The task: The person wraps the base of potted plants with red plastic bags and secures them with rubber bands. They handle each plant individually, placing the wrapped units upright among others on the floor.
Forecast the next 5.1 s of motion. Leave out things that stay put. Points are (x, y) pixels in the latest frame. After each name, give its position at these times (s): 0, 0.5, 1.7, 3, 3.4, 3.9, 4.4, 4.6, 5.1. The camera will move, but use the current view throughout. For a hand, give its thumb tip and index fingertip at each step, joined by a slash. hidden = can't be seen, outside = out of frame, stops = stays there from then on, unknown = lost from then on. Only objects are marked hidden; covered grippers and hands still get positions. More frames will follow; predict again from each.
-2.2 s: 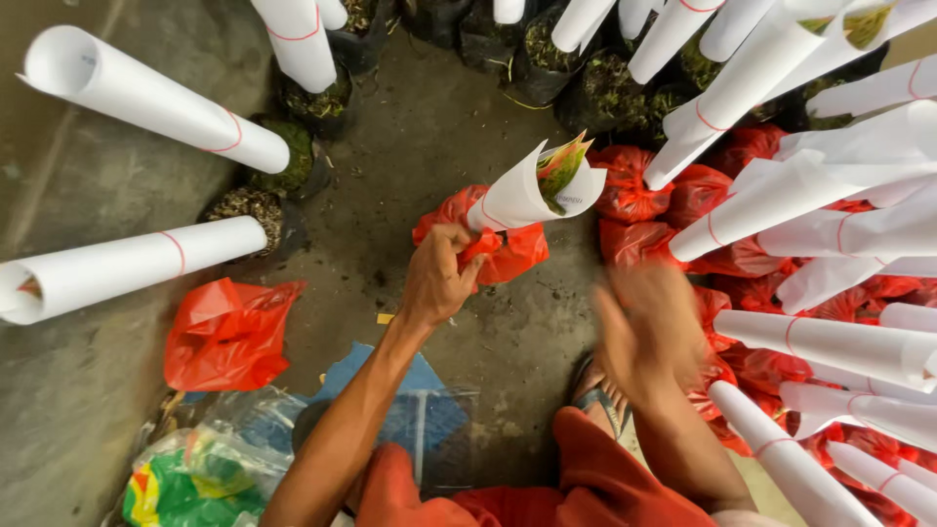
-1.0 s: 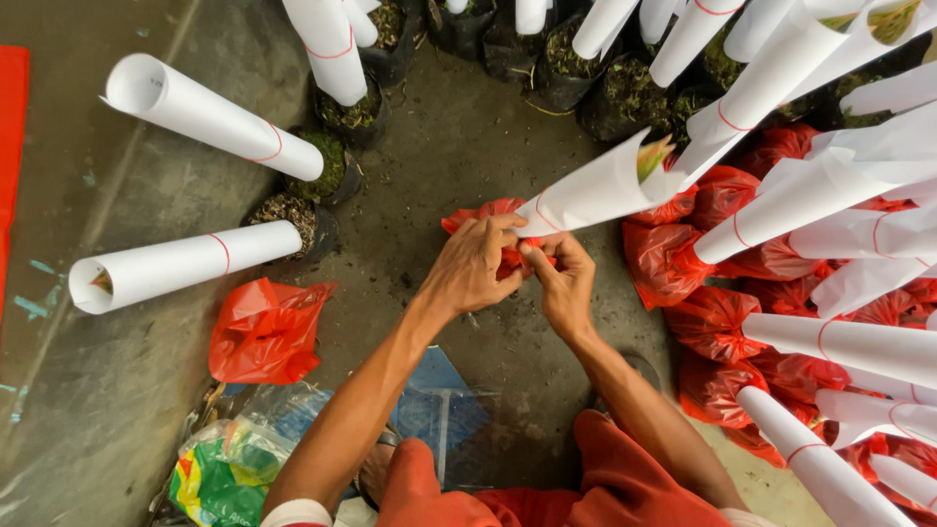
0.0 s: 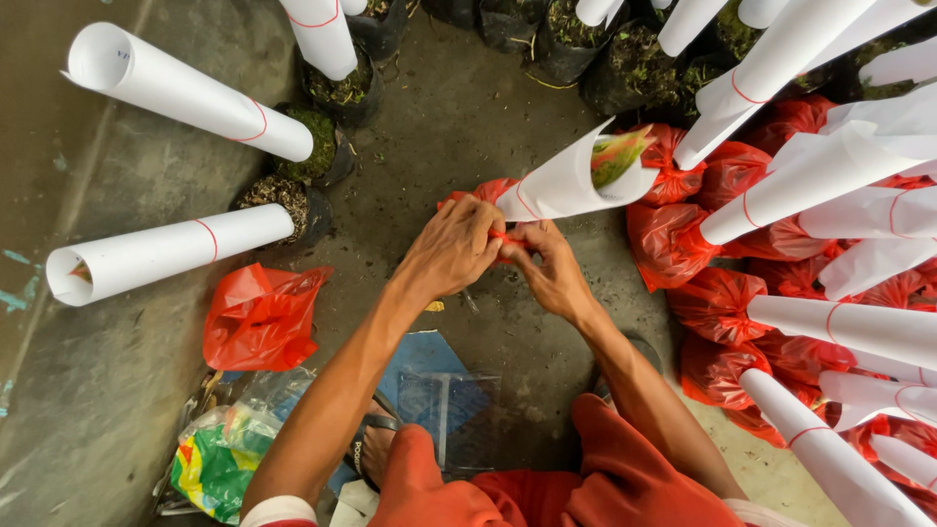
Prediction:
paper-wrapped plant with protruding leaves: (559, 184) (559, 167) (563, 170) (549, 203) (564, 219) (552, 173) (548, 188) (564, 210) (684, 448)
red plastic bag: (490, 208) (485, 206) (495, 210) (481, 203) (488, 209) (479, 206) (489, 216) (500, 221) (600, 339)
left hand: (498, 240)/(491, 229) (516, 250)/(492, 240) (485, 225)/(492, 229) (504, 239)/(482, 242) (515, 254)/(499, 250) (505, 242)/(497, 245) (491, 240)/(479, 244) (484, 239)/(467, 223) (565, 277)/(563, 257)
right hand: (508, 249)/(507, 248) (524, 237)/(506, 235) (555, 214)/(558, 221) (517, 241)/(514, 229) (541, 248)/(533, 237) (515, 231)/(507, 232) (542, 220)/(537, 207) (523, 254)/(538, 212) (588, 354)/(625, 328)

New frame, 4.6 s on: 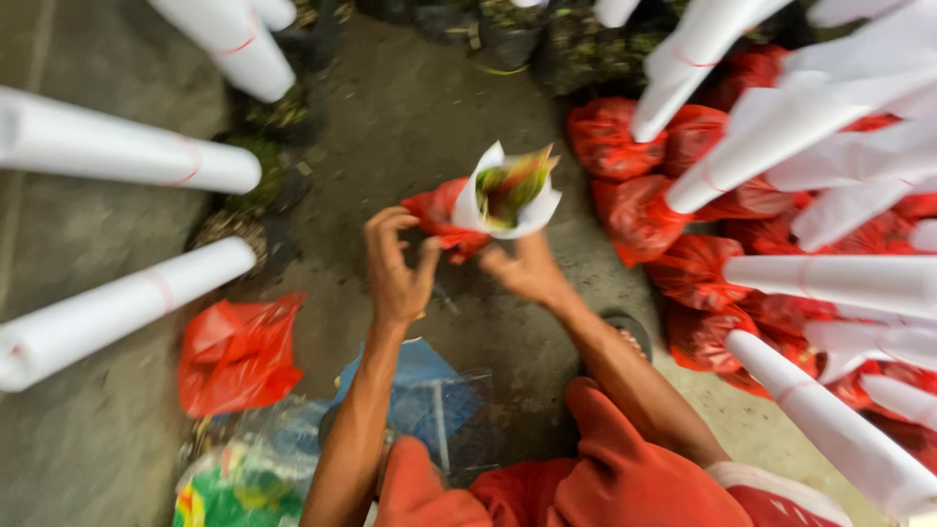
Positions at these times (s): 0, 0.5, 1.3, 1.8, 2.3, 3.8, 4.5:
paper-wrapped plant with protruding leaves: (498, 198) (663, 407) outside hidden hidden hidden hidden
red plastic bag: (444, 217) (570, 313) (893, 467) hidden hidden hidden hidden
red plastic bag: (237, 356) (237, 356) (237, 356) (237, 356) (237, 356) (409, 312) (402, 306)
left hand: (432, 238)/(413, 224) (518, 262)/(516, 240) (543, 248)/(549, 244) (479, 274)/(487, 266) (128, 477)/(112, 500) (363, 315)/(356, 301) (368, 329)/(340, 329)
right hand: (475, 245)/(481, 201) (561, 330)/(594, 297) (834, 435)/(883, 466) (730, 364)/(728, 363) (489, 299)/(514, 320) (454, 279)/(462, 273) (434, 269)/(421, 231)

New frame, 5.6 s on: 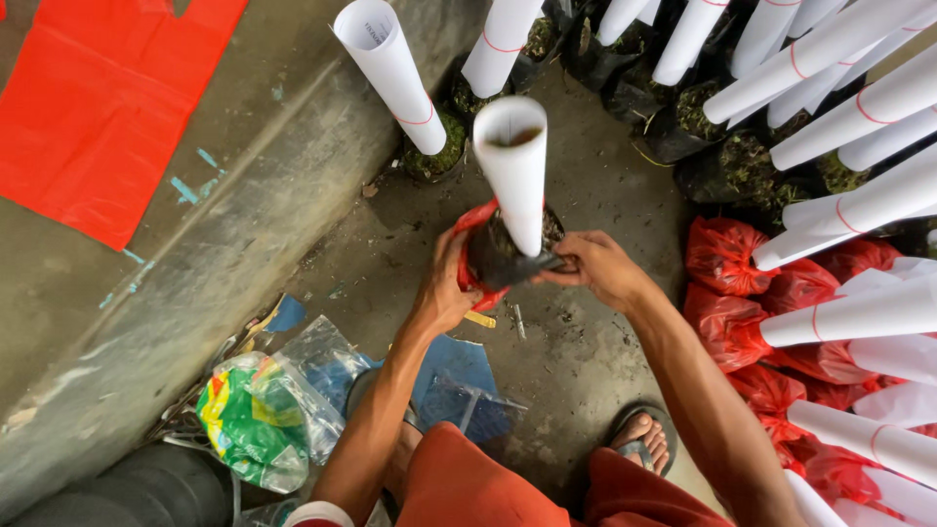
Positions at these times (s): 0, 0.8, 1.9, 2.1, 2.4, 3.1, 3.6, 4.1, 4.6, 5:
paper-wrapped potted plant: (515, 193) (491, 332) (467, 181) (427, 203) (455, 198) (505, 177) (524, 184) (529, 196) (466, 326) (511, 329)
red plastic bag: (471, 263) (443, 275) (455, 242) (465, 246) (475, 254) (510, 237) (535, 251) (551, 252) (515, 269) (547, 273)
left hand: (483, 291)/(467, 225) (445, 241)/(473, 224) (440, 230)/(449, 232) (420, 232)/(429, 226) (475, 235)/(459, 233) (471, 191)/(486, 176) (529, 203)/(510, 163) (547, 217)/(551, 216) (530, 241)/(517, 219) (572, 240)/(563, 230)
right hand: (557, 241)/(543, 255) (524, 268)/(510, 272) (519, 242)/(506, 244) (513, 234)/(511, 242) (530, 222)/(531, 212) (601, 241)/(606, 232) (604, 242)/(606, 253) (618, 231)/(612, 245) (676, 342)/(693, 312) (601, 316)/(627, 285)

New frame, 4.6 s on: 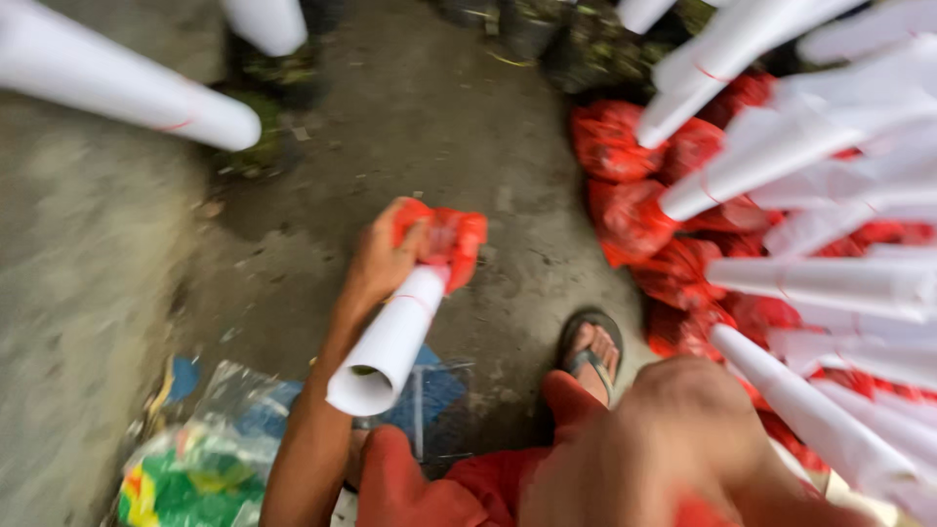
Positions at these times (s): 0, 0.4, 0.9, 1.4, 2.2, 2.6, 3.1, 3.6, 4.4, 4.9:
paper-wrapped potted plant: (401, 322) (446, 314) (472, 320) (474, 345) (480, 351) (469, 297) (442, 223) (474, 292) (478, 269) (455, 265)
red plastic bag: (447, 242) (482, 239) (476, 244) (482, 259) (478, 257) (493, 250) (483, 253) (504, 243) (505, 227) (505, 248)
left hand: (425, 224)/(410, 202) (463, 213)/(454, 203) (475, 256)/(451, 202) (489, 282)/(462, 180) (488, 280)/(479, 257) (484, 250)/(487, 243) (462, 227)/(455, 202) (487, 234)/(486, 233) (490, 229)/(483, 225) (476, 226)/(473, 222)
right hand: (575, 302)/(585, 265) (505, 289)/(525, 247) (510, 260)/(505, 245) (499, 279)/(490, 272) (504, 278)/(494, 284) (497, 242)/(489, 254) (500, 214)/(506, 205) (518, 251)/(534, 249) (505, 257)/(530, 236) (540, 234)/(545, 236)

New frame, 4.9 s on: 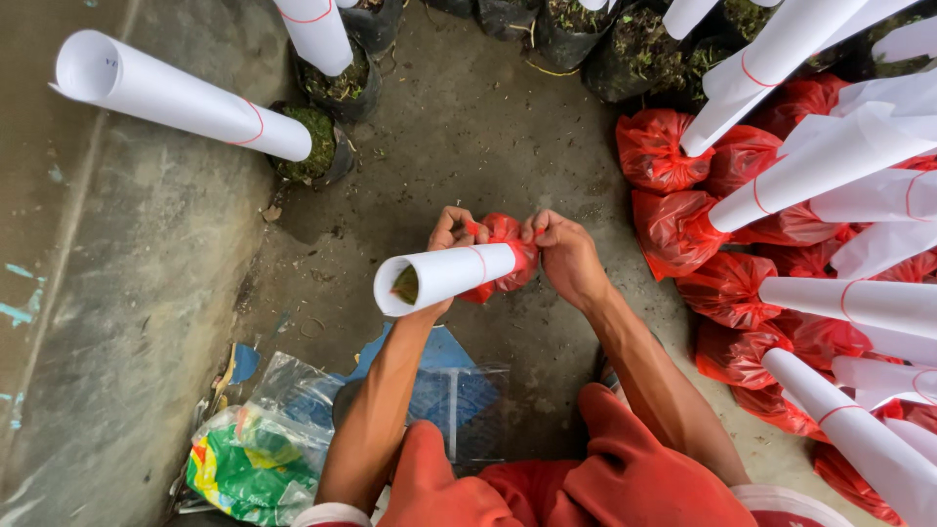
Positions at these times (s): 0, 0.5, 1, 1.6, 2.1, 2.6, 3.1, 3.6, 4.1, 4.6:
paper-wrapped potted plant: (457, 272) (480, 326) (516, 323) (513, 346) (527, 340) (513, 340) (481, 332) (491, 332) (507, 326) (487, 309)
red plastic bag: (505, 252) (509, 265) (514, 264) (523, 261) (527, 245) (523, 246) (531, 267) (535, 267) (533, 287) (534, 289)
left hand: (474, 232)/(472, 228) (509, 254)/(495, 241) (522, 268)/(493, 246) (530, 275)/(506, 236) (525, 264)/(506, 245) (526, 267)/(506, 255) (525, 267)/(506, 248) (528, 265)/(510, 253) (540, 269)/(543, 261) (528, 266)/(530, 257)
right hand: (539, 235)/(543, 238) (527, 271)/(528, 253) (534, 274)/(535, 268) (530, 266)/(532, 261) (535, 268)/(532, 260) (538, 268)/(531, 270) (534, 262)/(533, 277) (541, 270)/(532, 270) (542, 251)/(535, 269) (544, 259)/(532, 256)

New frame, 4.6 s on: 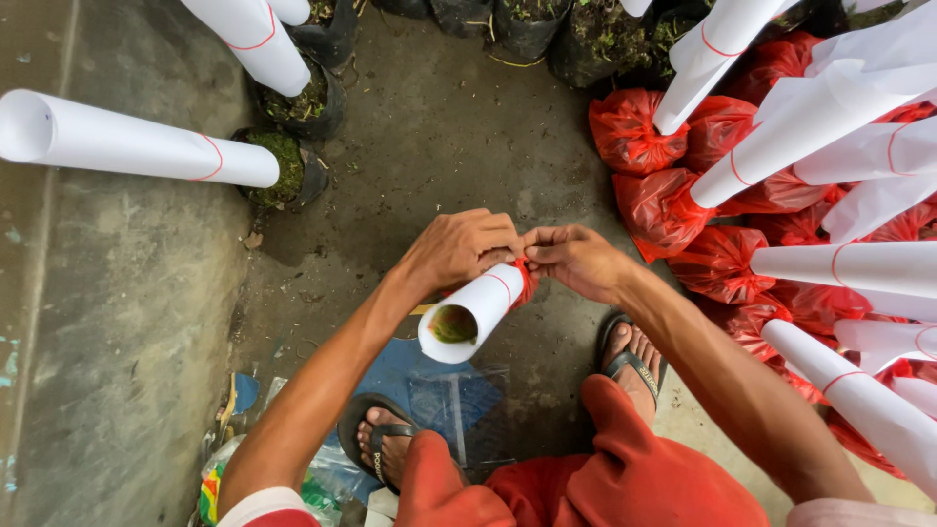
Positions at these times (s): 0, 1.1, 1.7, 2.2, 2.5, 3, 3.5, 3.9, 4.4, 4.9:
paper-wrapped potted plant: (477, 306) (691, 350) hidden hidden hidden hidden hidden hidden hidden hidden
red plastic bag: (523, 281) (616, 330) hidden hidden hidden hidden hidden hidden hidden hidden
flat red plastic bag: outside outside outside outside outside outside (6, 345) (15, 288) outside (5, 296)
left hand: (513, 259)/(514, 250) (490, 213)/(491, 196) (520, 290)/(510, 262) (219, 282)/(215, 273) unknown
right hand: (531, 250)/(518, 247) (627, 379)/(660, 341) (777, 345)/(822, 356) (430, 72)/(441, 64) (446, 56)/(456, 40) (351, 225)/(372, 198) outside outside/(4, 265) outside outside

